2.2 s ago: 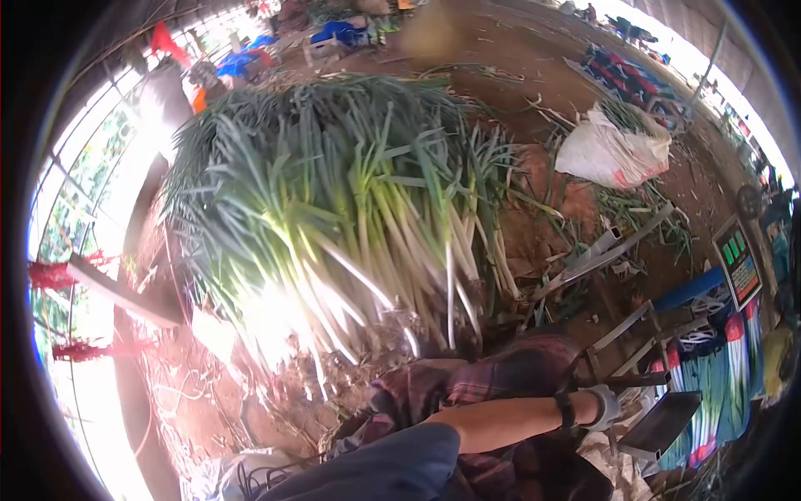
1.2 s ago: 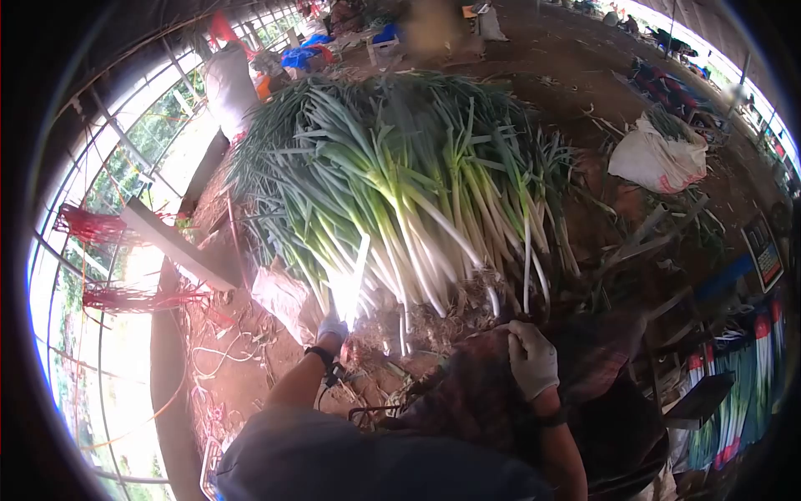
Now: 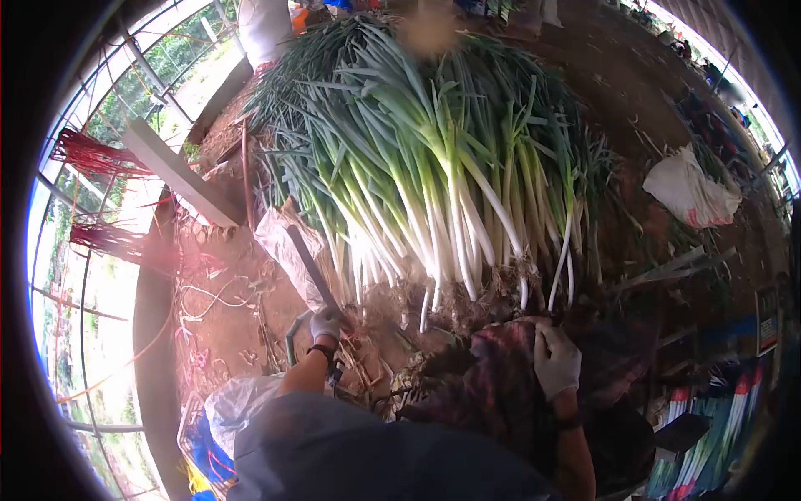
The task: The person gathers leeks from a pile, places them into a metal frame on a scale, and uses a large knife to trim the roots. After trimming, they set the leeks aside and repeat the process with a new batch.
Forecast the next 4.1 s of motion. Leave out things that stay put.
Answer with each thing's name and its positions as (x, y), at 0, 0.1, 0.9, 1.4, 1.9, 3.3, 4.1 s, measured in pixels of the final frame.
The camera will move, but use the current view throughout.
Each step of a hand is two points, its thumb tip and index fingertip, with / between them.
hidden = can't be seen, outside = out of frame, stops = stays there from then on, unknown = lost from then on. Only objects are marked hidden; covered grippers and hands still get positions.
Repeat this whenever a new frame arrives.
large knife: (313, 272) (332, 272) (410, 348) hidden hidden hidden hidden
bunch of leeks: (456, 169) (456, 169) (456, 169) (456, 169) (455, 167) (483, 208) (526, 340)
left hand: (333, 316)/(335, 310) (341, 320)/(345, 317) (388, 340)/(392, 336) (471, 269)/(457, 248) (473, 212)/(466, 221) (529, 311)/(535, 301) (524, 319)/(525, 272)
right hand: (541, 335)/(539, 329) (540, 331)/(540, 325) (546, 344)/(546, 337) (539, 344)/(539, 337) (543, 345)/(545, 339) (514, 346)/(520, 333) (577, 482)/(587, 472)

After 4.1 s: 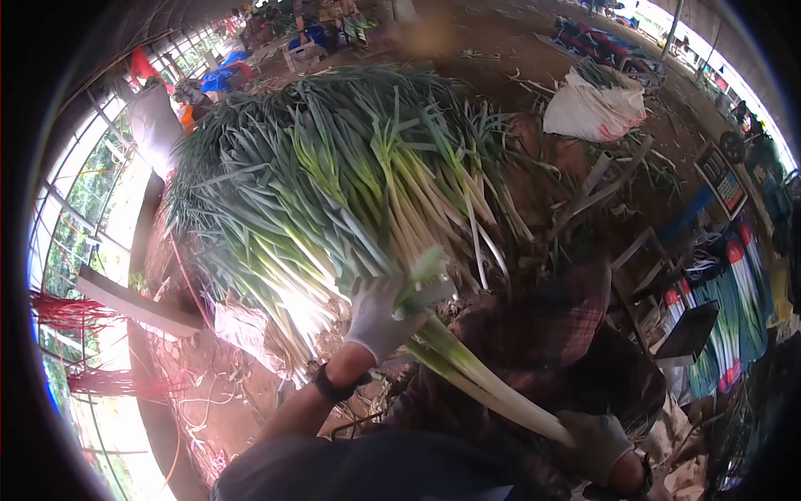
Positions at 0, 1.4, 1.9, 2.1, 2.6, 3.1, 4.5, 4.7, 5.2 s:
bunch of leeks: (419, 332) (604, 277) (678, 195) (660, 219) (634, 251) (631, 245) (628, 252) stops
bunch of leeks: hidden hidden hidden hidden hidden hidden (329, 208) (329, 208) (319, 226)
left hand: (417, 313)/(398, 272) (517, 194)/(519, 180) (658, 146)/(664, 149) (643, 178)/(648, 182) (606, 219)/(606, 229) (620, 235)/(612, 241) (402, 262)/(371, 260) (387, 267)/(356, 263) (360, 286)/(341, 291)
right hand: (549, 446)/(559, 431) (672, 391)/(676, 365) (707, 308)/(709, 300) (683, 325)/(685, 317) (672, 342)/(672, 338) (657, 307)/(663, 301) (525, 305)/(520, 290) (476, 305)/(474, 298) (474, 296)/(470, 291)

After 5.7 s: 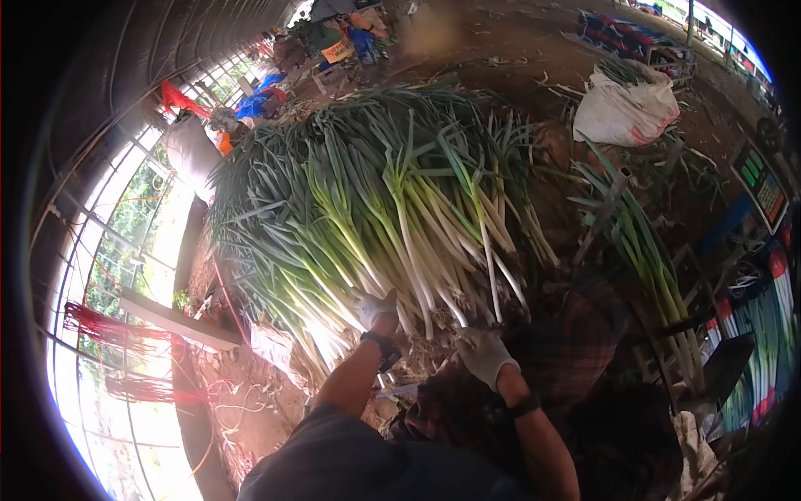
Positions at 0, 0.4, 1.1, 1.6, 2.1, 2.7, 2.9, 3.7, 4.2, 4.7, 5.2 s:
bunch of leeks: (335, 257) (345, 254) (350, 276) (353, 274) (458, 261) (711, 198) (709, 221) (687, 262) (694, 271) (684, 270) (680, 263)
left hand: (393, 294)/(353, 290) (373, 288)/(359, 284) (395, 298)/(401, 298) (350, 271)/(367, 267) (412, 218)/(428, 210) (647, 105)/(658, 110) (667, 153)/(675, 158) (682, 280)/(693, 268) (682, 283)/(688, 279) stops
right hand: (459, 342)/(460, 337) (457, 340)/(458, 335) (422, 353)/(423, 337) (453, 389)/(441, 370) (577, 416)/(600, 357) (737, 329)/(750, 309) (733, 348)/(741, 335) (712, 362)/(714, 360) (717, 358)/(716, 360) (706, 339)/(705, 338) (699, 353)/(692, 343)

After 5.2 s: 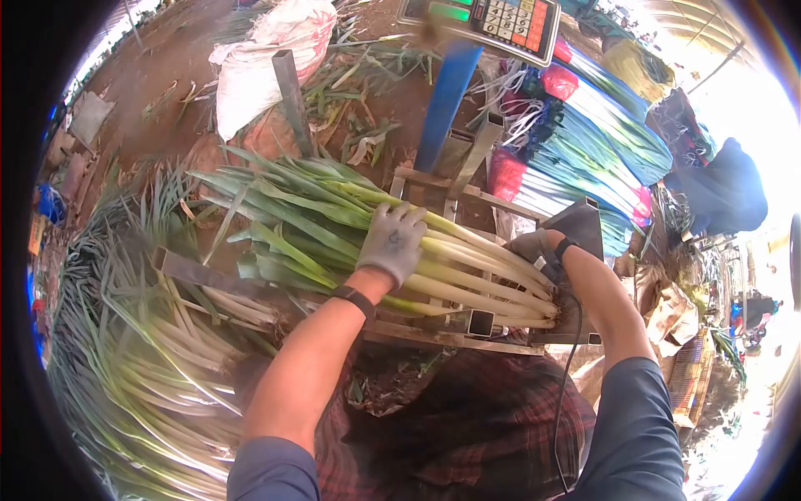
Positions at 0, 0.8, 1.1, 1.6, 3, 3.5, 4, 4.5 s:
left hand: (418, 245)/(420, 230) (419, 245)/(421, 232) (417, 245)/(419, 233) (417, 243)/(418, 229) (431, 250)/(419, 226) (428, 251)/(418, 230) (427, 250)/(419, 230) (438, 262)/(450, 225)
right hand: (516, 267)/(498, 258) (508, 258)/(501, 256) (516, 249)/(513, 245) (575, 240)/(575, 241) (476, 238)/(471, 228) (459, 235)/(459, 227) (485, 226)/(475, 221) (524, 244)/(522, 228)

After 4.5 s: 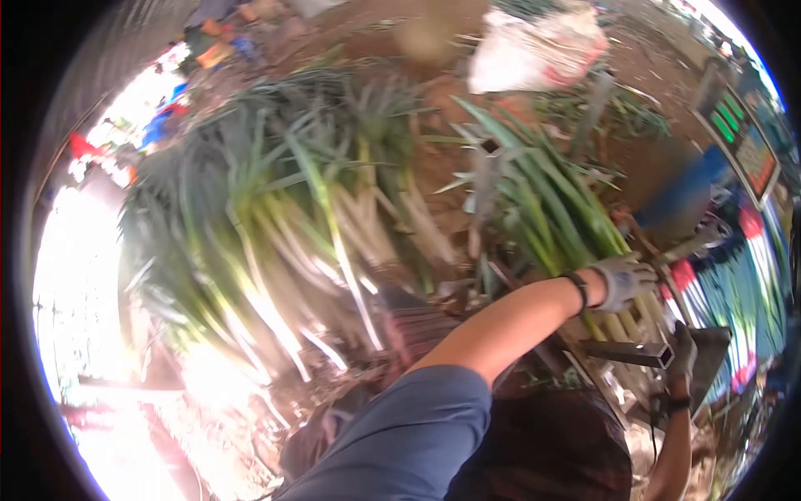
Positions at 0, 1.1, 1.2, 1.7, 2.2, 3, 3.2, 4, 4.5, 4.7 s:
bunch of leeks: (607, 250) (613, 269) stops
bunch of leeks: hidden (200, 296) (200, 296) (204, 295) (193, 301) (213, 301) (207, 303) (185, 371) (155, 406) (163, 401)
left hand: (633, 304)/(655, 284) (261, 381)/(243, 369) (268, 372)/(250, 365) (274, 358)/(264, 360) (261, 359)/(260, 363) (286, 332)/(272, 337) (280, 339)/(268, 343) (296, 424)/(316, 417) (254, 443)/(289, 440) (274, 441)/(309, 443)
right hand: (675, 334)/(679, 322) outside/(614, 479) outside/(608, 483) outside/(597, 492) outside/(597, 496) outside outside (282, 442)/(285, 426) outside/(276, 486) (258, 490)/(277, 482)

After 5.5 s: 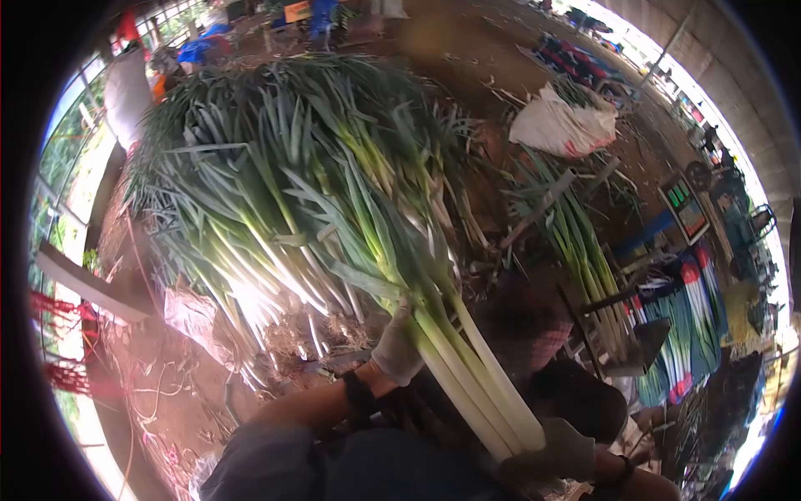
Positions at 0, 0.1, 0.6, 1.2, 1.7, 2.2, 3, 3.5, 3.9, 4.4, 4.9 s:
bunch of leeks: (419, 301) (436, 307) (456, 328) (495, 393) (497, 394) (509, 381) (511, 380) (519, 376) (536, 390) (543, 392) (612, 379)
left hand: (406, 296)/(440, 294) (422, 308)/(449, 308) (437, 335)/(448, 333) (469, 376)/(470, 318) (500, 341)/(512, 291) (515, 355)/(527, 309) (529, 362)/(545, 322) (532, 365)/(553, 337) (505, 430)/(549, 388) (524, 425)/(576, 404) (587, 364)/(614, 355)
right hand: (503, 466)/(506, 446) (506, 469)/(509, 453) (529, 484)/(531, 461) outside outside outside outside outside outside/(591, 495) outside (634, 500)/(645, 480)

